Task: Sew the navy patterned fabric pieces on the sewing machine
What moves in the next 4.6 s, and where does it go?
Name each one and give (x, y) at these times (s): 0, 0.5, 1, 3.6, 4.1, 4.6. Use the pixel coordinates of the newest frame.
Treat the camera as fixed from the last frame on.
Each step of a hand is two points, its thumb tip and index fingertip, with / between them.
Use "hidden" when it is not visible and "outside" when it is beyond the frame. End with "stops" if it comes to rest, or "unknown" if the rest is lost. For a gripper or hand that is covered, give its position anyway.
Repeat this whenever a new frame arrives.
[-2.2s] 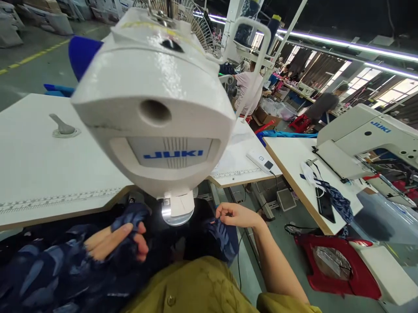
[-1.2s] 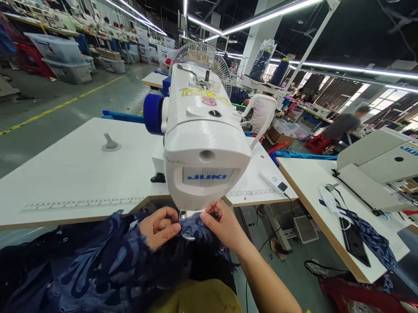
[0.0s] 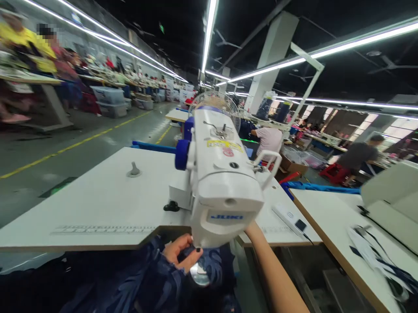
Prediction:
navy patterned fabric garment: (153, 280) (122, 300) (138, 302) (156, 299) (166, 281) (167, 283)
left hand: (202, 245)/(202, 245) (203, 265)/(200, 252) (205, 252)/(198, 254) (204, 242)/(201, 243) (205, 243)/(202, 236) (197, 236)/(198, 228)

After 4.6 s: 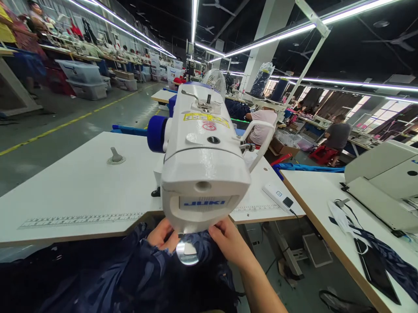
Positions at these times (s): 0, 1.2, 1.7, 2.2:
right hand: (210, 227)/(207, 224) (211, 227)/(209, 224) (201, 228)/(198, 229) (210, 226)/(208, 220)

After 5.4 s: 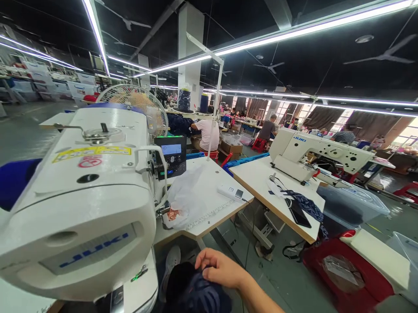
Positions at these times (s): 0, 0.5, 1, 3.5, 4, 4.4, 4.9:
navy patterned fabric garment: (199, 296) outside outside outside outside outside outside
right hand: (204, 281)/(197, 274) outside outside (160, 252)/(163, 253) (151, 276)/(146, 280) (146, 284)/(139, 286) (167, 266)/(164, 273)

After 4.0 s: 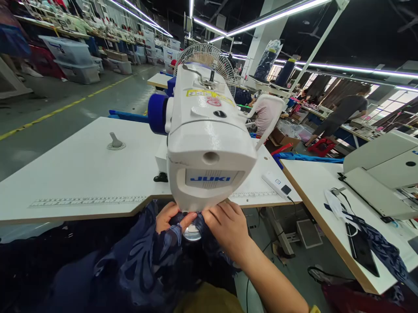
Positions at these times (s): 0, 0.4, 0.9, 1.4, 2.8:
navy patterned fabric garment: (147, 258) (148, 257) (148, 255) (144, 257) (147, 250)
left hand: (194, 211)/(191, 211) (194, 210)/(191, 206) (194, 210)/(192, 206) (194, 215)/(194, 214) (188, 206)/(184, 194)
right hand: (208, 213)/(204, 214) (205, 216)/(200, 214) (220, 213)/(219, 217) (216, 214)/(207, 209) (212, 208)/(211, 204)

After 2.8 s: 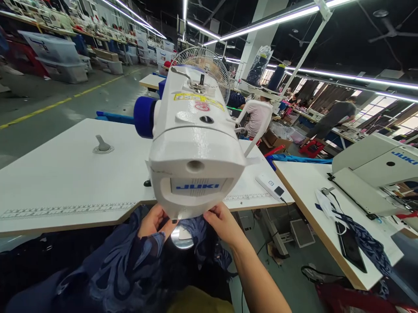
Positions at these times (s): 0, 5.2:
navy patterned fabric garment: (134, 263) (115, 269)
left hand: (180, 213)/(176, 200) (175, 220)/(171, 222)
right hand: (205, 214)/(204, 210) (199, 218)/(200, 220)

